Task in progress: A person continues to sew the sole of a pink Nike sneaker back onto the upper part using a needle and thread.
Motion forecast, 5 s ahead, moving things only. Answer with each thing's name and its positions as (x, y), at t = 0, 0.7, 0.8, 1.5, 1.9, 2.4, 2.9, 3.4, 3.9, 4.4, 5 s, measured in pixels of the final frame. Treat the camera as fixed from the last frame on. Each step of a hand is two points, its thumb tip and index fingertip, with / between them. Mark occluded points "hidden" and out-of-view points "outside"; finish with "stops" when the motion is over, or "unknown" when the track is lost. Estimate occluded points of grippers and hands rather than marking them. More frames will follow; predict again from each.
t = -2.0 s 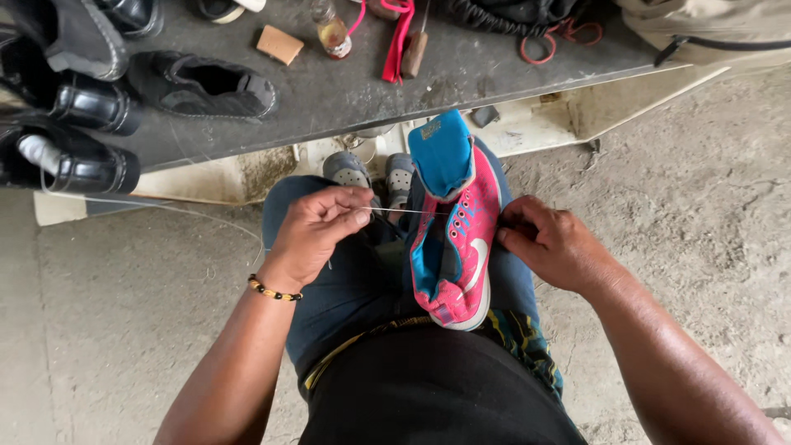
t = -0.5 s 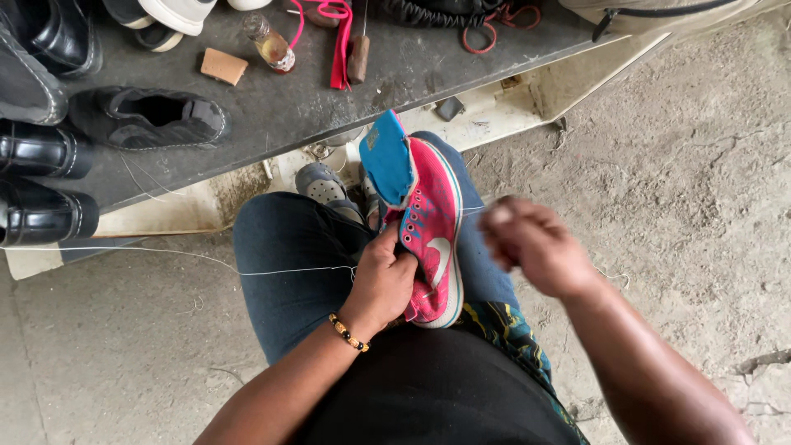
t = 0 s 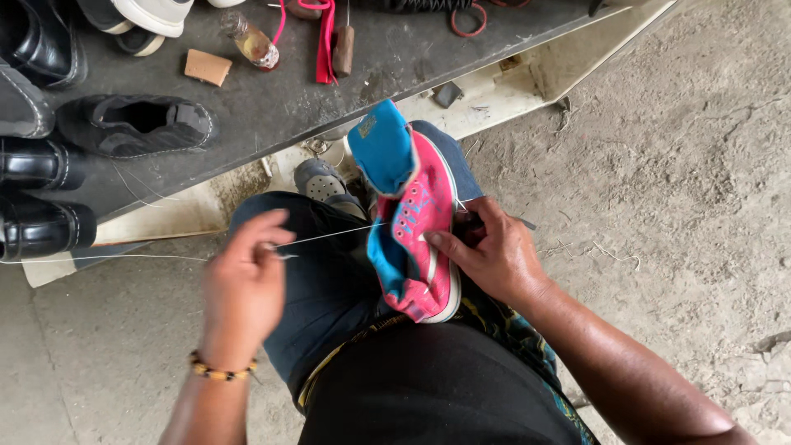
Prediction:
dark-handled stitching awl: (467, 219) (488, 210) (489, 213) (517, 219) (536, 224) (468, 219) (565, 201) (474, 208) (514, 214) (485, 235) (476, 236)
white sewing thread: (309, 240) (293, 256) (295, 257) (364, 245) (372, 248) (357, 239) (328, 234) (313, 234) stops
left hand: (280, 268)/(302, 226) (391, 263)/(380, 214) (386, 261)/(377, 218) (373, 272)/(361, 262) (366, 270)/(364, 260) (356, 259)/(332, 257) (307, 255)/(293, 242) (426, 286)/(411, 246) (444, 262)/(438, 240) (439, 254)/(433, 235) (436, 260)/(432, 242)
right hand: (435, 243)/(465, 222) (475, 222)/(473, 208) (480, 223)/(478, 211) (583, 215)/(585, 230) (523, 200)/(497, 222) (434, 231)/(471, 231) (533, 193)/(535, 193) (455, 220)/(453, 199) (495, 230)/(493, 215) (477, 246)/(463, 223) (479, 240)/(462, 231)

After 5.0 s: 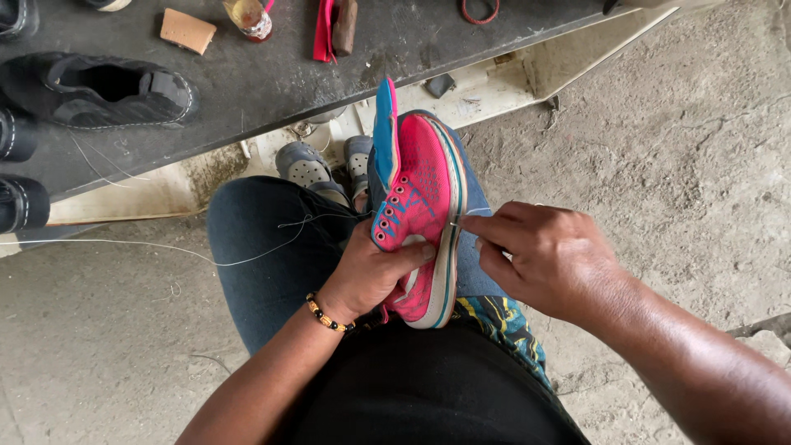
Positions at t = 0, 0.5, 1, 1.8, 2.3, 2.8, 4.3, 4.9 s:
pink Nike sneaker: (420, 215) (422, 216) (426, 219) (427, 217) (427, 216) (431, 213) (438, 219) (423, 220)
dark-handled stitching awl: (482, 237) (461, 228) (488, 214) (477, 223) (475, 223) (512, 212) (506, 223) hidden
white sewing thread: (303, 222) (303, 222) (370, 209) (378, 261) (264, 304) (314, 270) (297, 258) hidden
left hand: (435, 259)/(432, 240) (437, 258)/(434, 244) (358, 208)/(356, 192) (380, 280)/(395, 273) (405, 263)/(426, 243) (407, 253)/(422, 252) (398, 258)/(388, 204) (377, 260)/(382, 219)
right hand: (485, 243)/(467, 232) (458, 240)/(471, 239) (477, 235)/(476, 211) (473, 237)/(484, 233) (463, 232)/(489, 235) (464, 234)/(513, 224) (494, 233)/(491, 218) unknown

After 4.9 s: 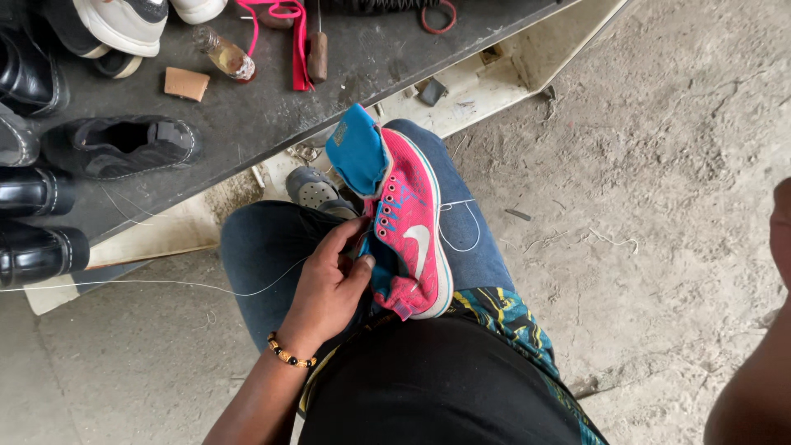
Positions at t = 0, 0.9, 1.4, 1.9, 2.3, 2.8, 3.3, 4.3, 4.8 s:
dark-handled stitching awl: hidden hidden hidden (452, 214) (458, 210) (487, 217) (479, 232) stops
white sewing thread: hidden hidden (369, 265) (348, 262) (328, 257) (310, 259) stops
left hand: (369, 265)/(370, 226) (374, 265)/(371, 226) (335, 304)/(330, 314) (354, 279)/(338, 258) (304, 273)/(306, 274) (415, 274)/(394, 255) (422, 265)/(418, 250) (438, 245)/(429, 235) (433, 254)/(426, 243)

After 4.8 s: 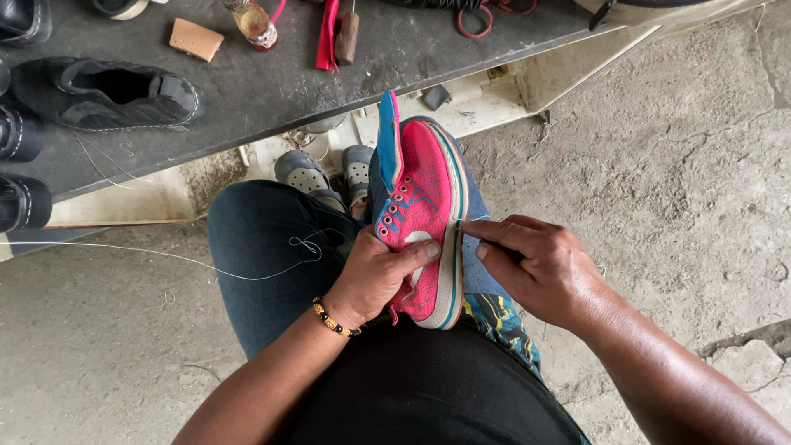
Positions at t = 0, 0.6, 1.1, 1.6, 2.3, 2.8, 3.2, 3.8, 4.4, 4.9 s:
dark-handled stitching awl: (497, 246) (465, 229) (497, 221) (466, 231) (483, 223) (476, 223) (469, 227) (476, 232) (482, 235) (505, 228)
white sewing thread: (307, 248) (307, 248) (307, 248) (307, 248) (303, 243) (370, 283) (297, 281) (315, 276) (352, 230) (322, 242)
left hand: (445, 257)/(440, 245) (448, 260)/(445, 244) (445, 246)/(439, 235) (443, 257)/(438, 249) (368, 230)/(374, 231) (354, 296)/(363, 293) (398, 249)/(411, 246) (425, 239)/(432, 224) (335, 244)/(332, 217) (437, 275)/(400, 197)
right hand: (481, 250)/(466, 230) (476, 241)/(477, 243) (488, 243)/(474, 230) (469, 245)/(466, 242) (474, 249)/(469, 229) (472, 240)/(476, 224) (458, 238)/(473, 231) (491, 243)/(483, 256) (455, 260)/(473, 237) (496, 234)/(493, 220)

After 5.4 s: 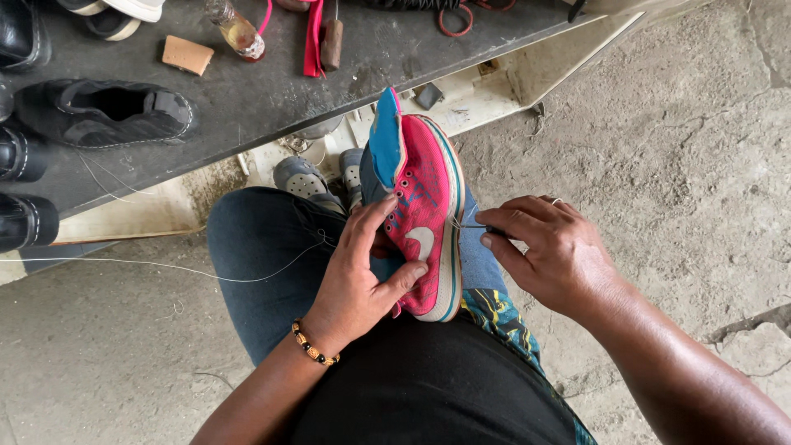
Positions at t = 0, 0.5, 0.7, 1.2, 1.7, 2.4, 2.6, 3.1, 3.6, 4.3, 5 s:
dark-handled stitching awl: (492, 229) hidden hidden hidden (467, 227) (487, 250) (580, 204) (487, 246) (486, 245) (467, 234) (467, 226)
white sewing thread: (318, 242) (318, 241) (321, 246) (320, 246) (346, 231) (324, 257) (317, 262) (309, 263) stops
left hand: (429, 270)/(397, 200) (420, 268)/(382, 228) (422, 268)/(387, 243) (422, 272)/(397, 260) (336, 236)/(311, 265) (447, 279)/(444, 251) (433, 266)/(420, 265) (435, 259)/(432, 247) (432, 264)/(429, 248) (429, 271)/(423, 250) (394, 263)/(404, 262)
right hand: (484, 238)/(481, 224) (648, 237)/(634, 220) (508, 241)/(506, 208) (517, 235)/(502, 219) (439, 245)/(472, 237) (469, 259)/(471, 239) (554, 218)/(555, 206) (472, 251)/(455, 225) (476, 250)/(459, 237) (461, 250)/(460, 241) (461, 239)/(486, 245)

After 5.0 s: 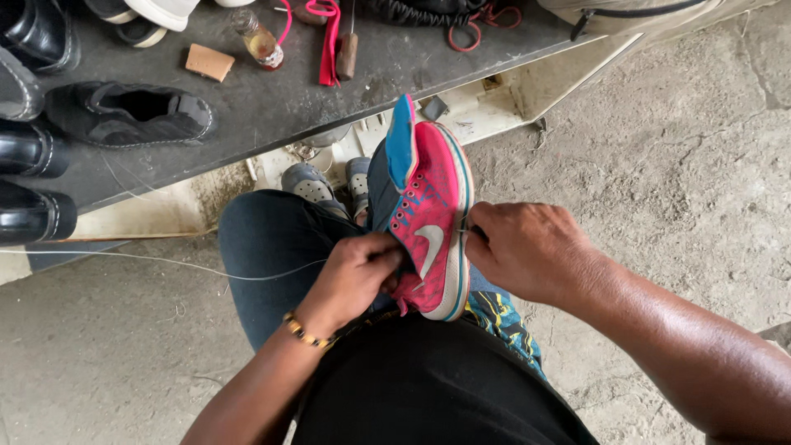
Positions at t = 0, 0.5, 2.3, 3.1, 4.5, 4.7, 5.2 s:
pink Nike sneaker: (431, 219) (431, 221) (427, 219) (426, 217) (418, 216) stops
dark-handled stitching awl: (471, 230) (499, 225) hidden (563, 266) (491, 252) (498, 258) (486, 254)
white sewing thread: (311, 263) (322, 271) (375, 251) (319, 265) (320, 255) stops
left hand: (399, 266)/(409, 265) (420, 263)/(434, 253) (333, 264)/(318, 289) (410, 277)/(414, 264) (434, 277)/(428, 261) (442, 272)/(433, 269) (430, 270)/(424, 270)
right hand: (465, 242)/(489, 249) (464, 243)/(515, 235) unknown

